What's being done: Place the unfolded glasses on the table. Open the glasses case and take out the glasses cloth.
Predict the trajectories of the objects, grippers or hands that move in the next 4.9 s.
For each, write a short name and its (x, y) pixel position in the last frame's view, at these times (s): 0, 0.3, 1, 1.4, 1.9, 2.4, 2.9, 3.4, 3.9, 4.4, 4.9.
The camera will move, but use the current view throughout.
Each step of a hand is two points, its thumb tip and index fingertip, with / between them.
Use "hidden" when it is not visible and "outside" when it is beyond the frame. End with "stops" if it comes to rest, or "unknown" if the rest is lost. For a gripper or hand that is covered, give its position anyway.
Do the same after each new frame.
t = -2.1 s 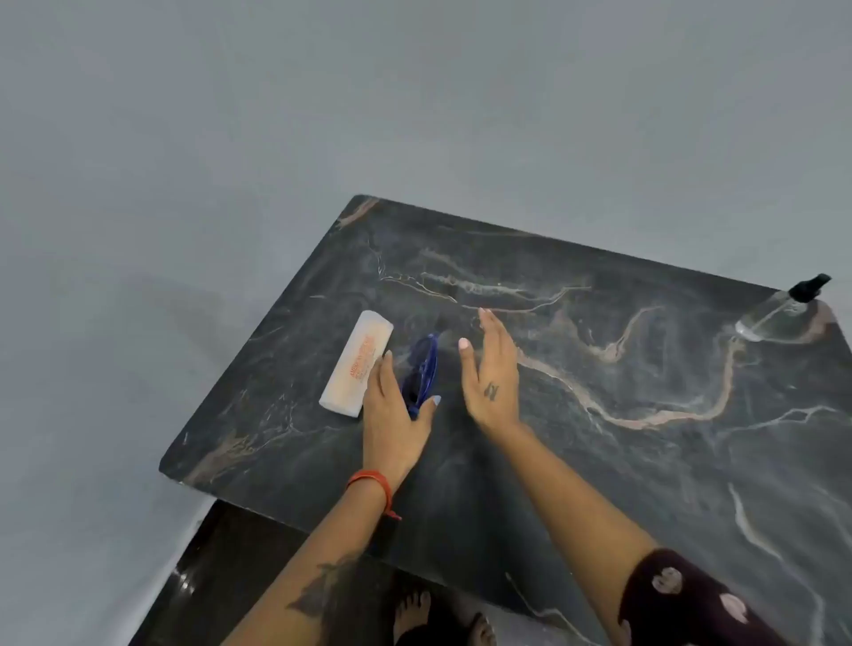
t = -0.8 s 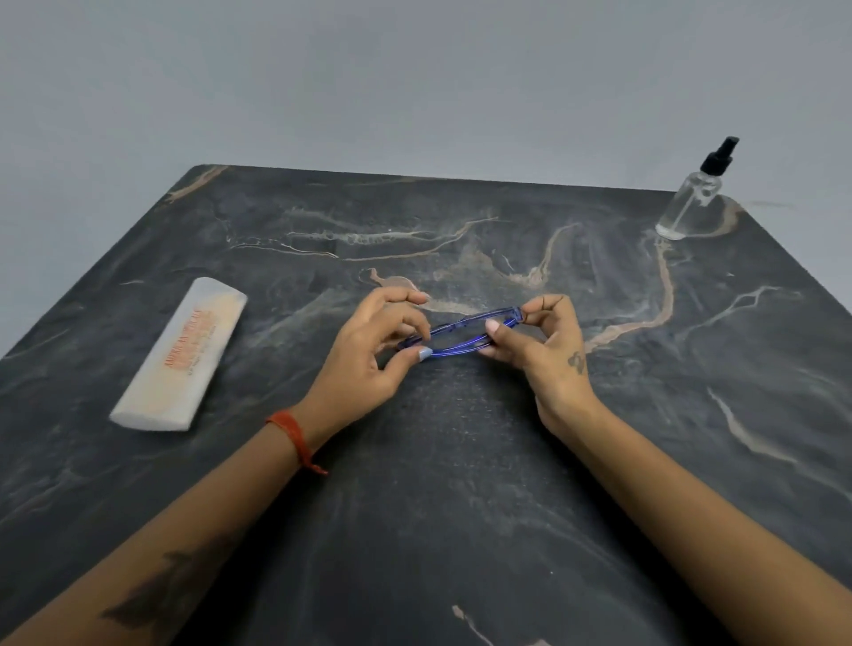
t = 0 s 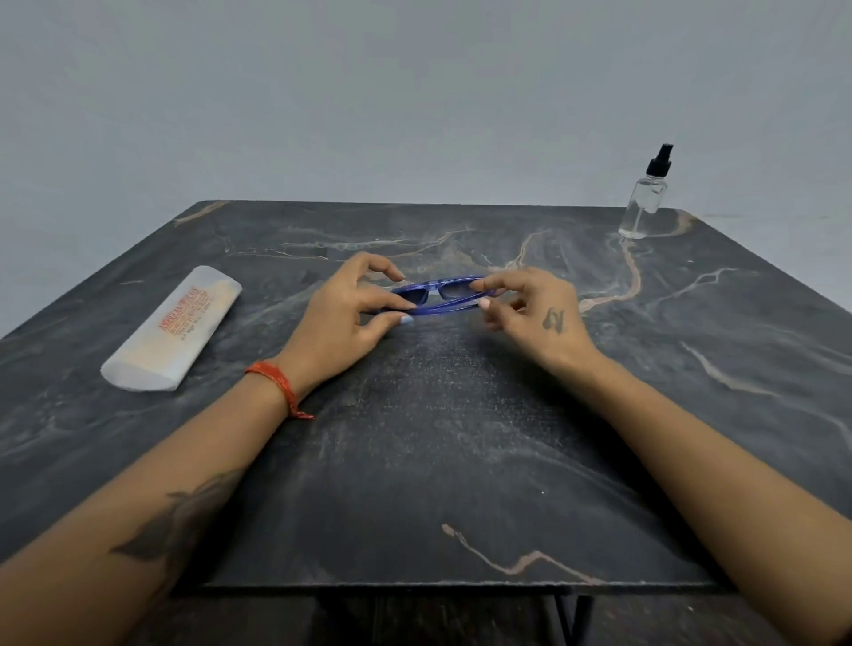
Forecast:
blue-framed glasses: (438, 296) (439, 309) (432, 310) (442, 308) (449, 325) (458, 365) (455, 372) stops
left hand: (404, 313)/(411, 305) (410, 316)/(415, 295) (388, 288)/(392, 290) (382, 297)/(402, 267) (381, 331)/(390, 316) (387, 385)/(399, 358) (392, 375)/(401, 351) (383, 378)/(406, 356) (356, 362)/(362, 307) (212, 324)/(179, 267) (216, 349)/(108, 258)
right hand: (484, 299)/(473, 287) (480, 317)/(478, 315) (497, 303)/(491, 306) (500, 301)/(496, 287) (504, 330)/(513, 305) (517, 370)/(523, 351) (512, 379)/(516, 362) (514, 378)/(516, 358) (555, 372)/(559, 347) (219, 365)/(238, 306) (162, 231)/(219, 204)

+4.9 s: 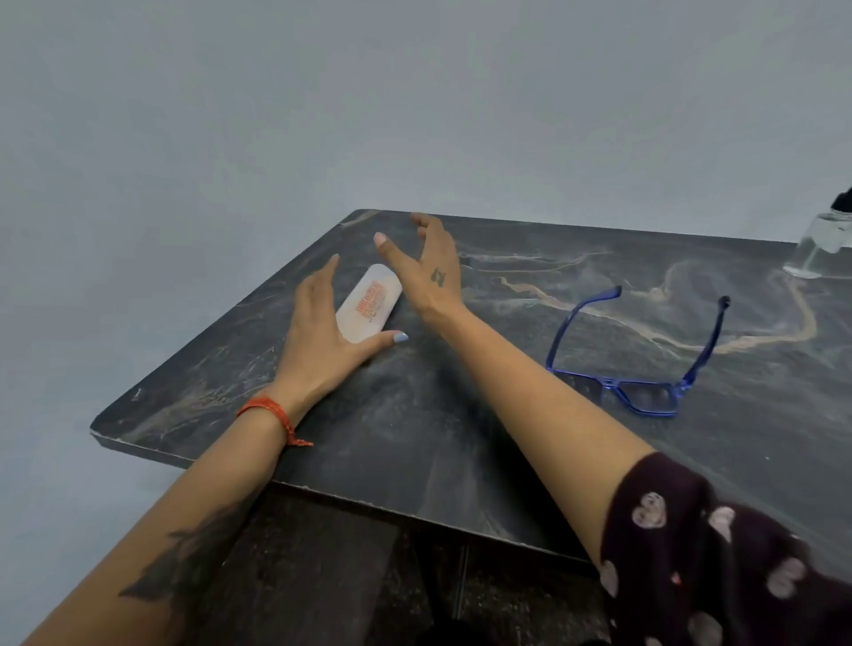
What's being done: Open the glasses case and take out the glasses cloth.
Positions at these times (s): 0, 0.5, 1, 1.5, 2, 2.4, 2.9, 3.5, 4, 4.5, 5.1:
translucent white glasses case: (367, 304) (367, 310) (394, 316) (396, 333) (385, 336) (382, 335) (385, 328) (379, 335) stops
left hand: (405, 333)/(334, 252) (383, 338)/(346, 266) (398, 351)/(388, 297) (394, 357)/(387, 312) (396, 358)/(387, 309) (392, 355)/(384, 307) (395, 356)/(381, 298) (373, 314)/(376, 303) (347, 291)/(347, 300) stops
right hand: (376, 234)/(410, 215) (370, 267)/(399, 256) (426, 291)/(447, 258) (419, 335)/(438, 288) (406, 338)/(397, 299) (424, 328)/(396, 295) (423, 317)/(396, 281) (395, 324)/(405, 288) (394, 335)/(413, 316) (415, 306)/(418, 295) (421, 302)/(414, 296)

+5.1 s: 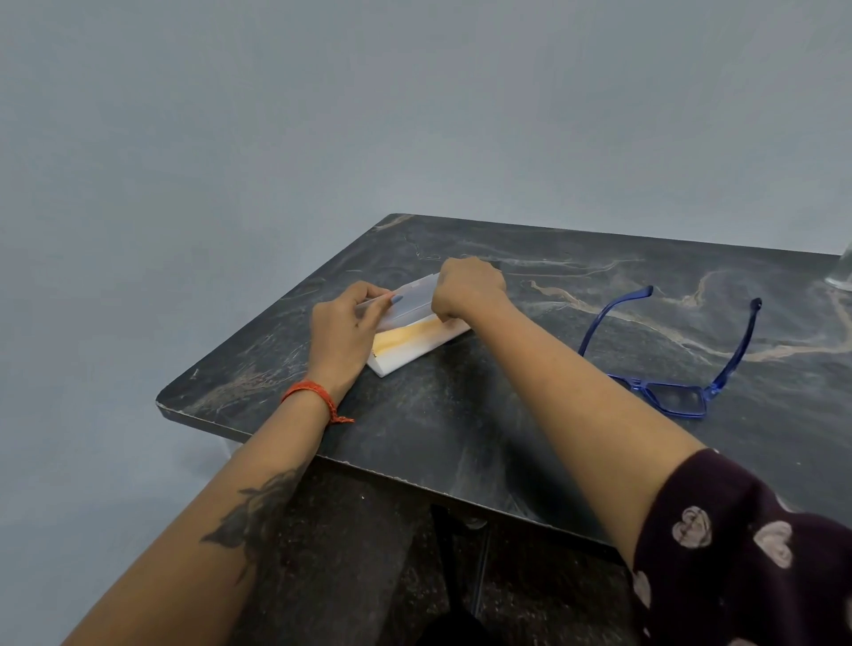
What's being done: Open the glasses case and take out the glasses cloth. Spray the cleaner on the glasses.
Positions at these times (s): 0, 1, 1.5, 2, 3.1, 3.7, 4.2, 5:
yellow glasses cloth: (406, 333) (462, 319) (489, 332) (523, 372) (587, 425) (587, 422) (591, 427) (576, 422)
left hand: (389, 292)/(390, 297) (399, 312)/(411, 302) (410, 313)/(414, 296) (523, 368)/(515, 357) (531, 403)/(531, 398) (539, 404)/(543, 389) (522, 423)/(557, 407) outside
right hand: (454, 300)/(447, 294) (489, 285)/(490, 284) (504, 294)/(502, 291) (547, 328)/(547, 330) (637, 418)/(637, 409) (645, 418)/(628, 410) (663, 447)/(622, 432) outside

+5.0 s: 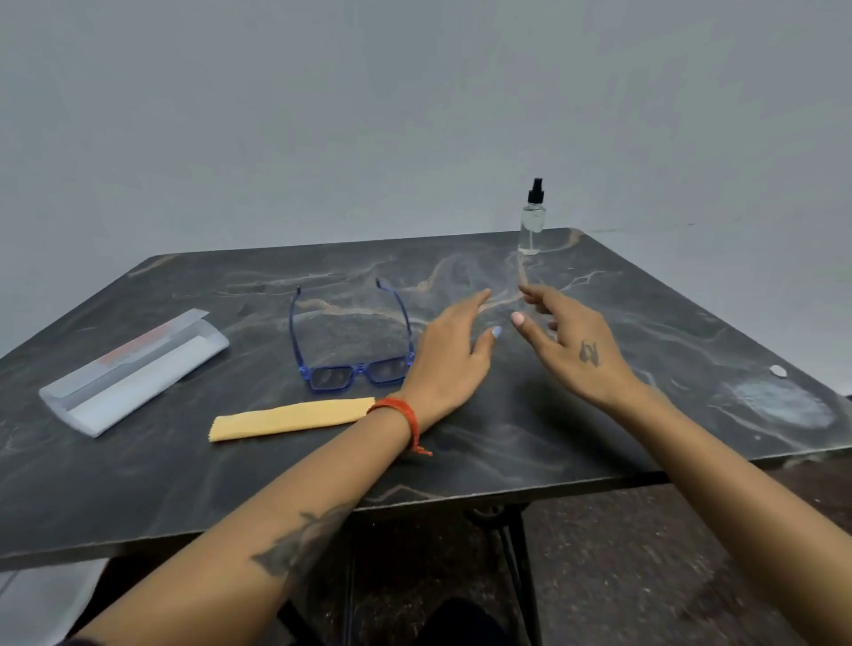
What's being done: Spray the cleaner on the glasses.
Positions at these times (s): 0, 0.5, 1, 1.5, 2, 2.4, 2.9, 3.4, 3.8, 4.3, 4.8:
clear spray bottle with black nozzle: (532, 221) (532, 221) (532, 221) (533, 216) (552, 227) (562, 259) (503, 317) (467, 344) (469, 349) stops
left hand: (498, 325)/(488, 285) (532, 248)/(497, 224) (526, 236)/(500, 213) (522, 242)/(528, 222) (550, 256)/(547, 231) (561, 292)/(550, 263) (499, 361)/(487, 309) (460, 386)/(450, 332) (459, 393)/(450, 339) (350, 371)/(340, 330) (314, 360)/(267, 278)
right hand: (512, 313)/(518, 282) (531, 230)/(561, 206) (523, 221)/(557, 205) (519, 228)/(535, 220) (532, 240)/(551, 233) (536, 274)/(561, 261) (470, 336)/(501, 313) (437, 364)/(466, 338) (437, 372)/(467, 346) (440, 346)/(503, 301) (351, 326)/(405, 256)

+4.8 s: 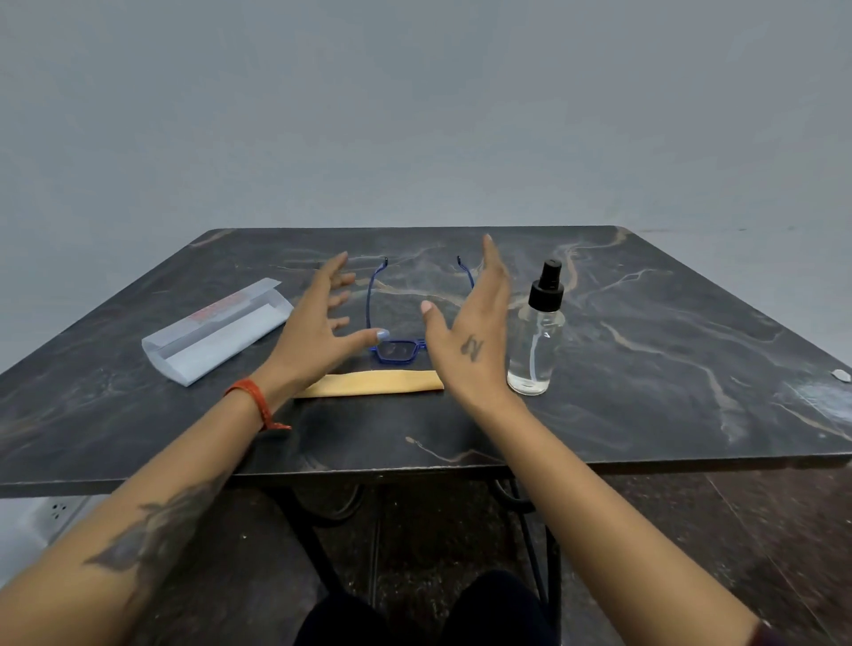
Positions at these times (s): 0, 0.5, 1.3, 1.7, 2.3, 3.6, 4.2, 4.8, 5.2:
blue-framed glasses: (415, 346) (418, 345) (402, 306) (401, 299) (394, 296) (396, 290) stops
clear spray bottle with black nozzle: (537, 333) (537, 333) (537, 333) (537, 333) (525, 332) (425, 334) (456, 333) (467, 327) (467, 328)
left hand: (390, 331)/(346, 252) (367, 339)/(372, 316) (350, 319)/(353, 295) (348, 317)/(352, 291) (351, 313)/(346, 283) (347, 307)/(344, 286) stops
right hand: (430, 301)/(486, 237) (461, 335)/(466, 313) (473, 296)/(455, 282) (483, 320)/(520, 272) (500, 314)/(561, 239) (414, 343)/(391, 277) (434, 341)/(436, 262) (450, 333)/(450, 265) (450, 331)/(448, 263)

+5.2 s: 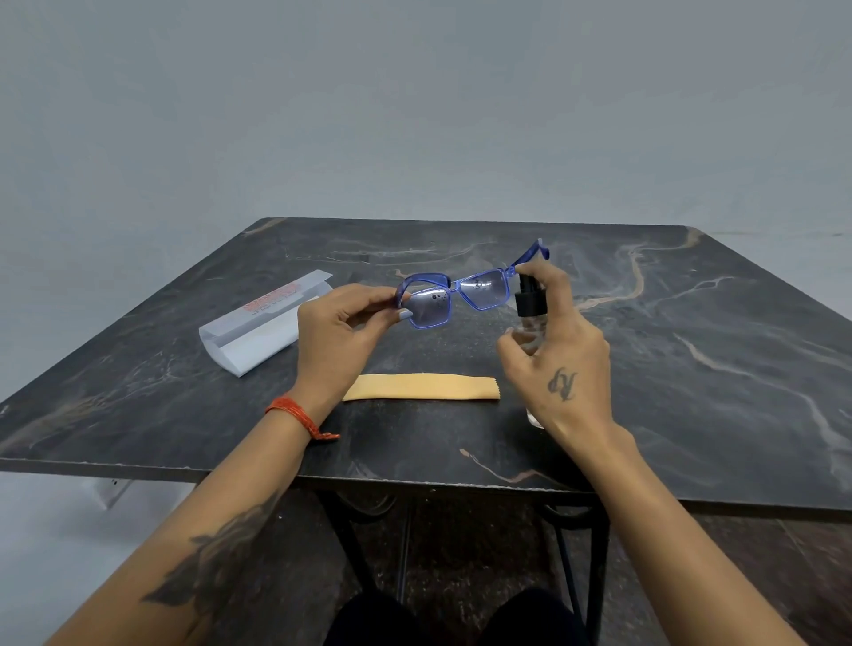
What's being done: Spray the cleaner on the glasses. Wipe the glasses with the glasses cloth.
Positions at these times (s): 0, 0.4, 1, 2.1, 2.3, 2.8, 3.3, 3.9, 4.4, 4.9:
blue-framed glasses: (454, 286) (453, 286) (449, 298) (433, 291) (431, 288) (430, 287) (429, 286) (433, 289) (435, 298) (450, 287)
yellow glasses cloth: (421, 386) (421, 386) (421, 386) (421, 386) (421, 386) (413, 390) (438, 356) (444, 335) (441, 307) (415, 311)
clear spray bottle with black nozzle: (532, 337) (553, 339) (602, 299) (592, 311) stops
right hand: (512, 338)/(517, 265) (525, 328)/(559, 251) (571, 292)/(618, 234) (396, 360)/(389, 350) (388, 371)/(375, 354) (395, 379)/(391, 374) (429, 345)/(405, 312) (447, 314)/(454, 318) (443, 287)/(434, 277) (432, 316)/(418, 306)

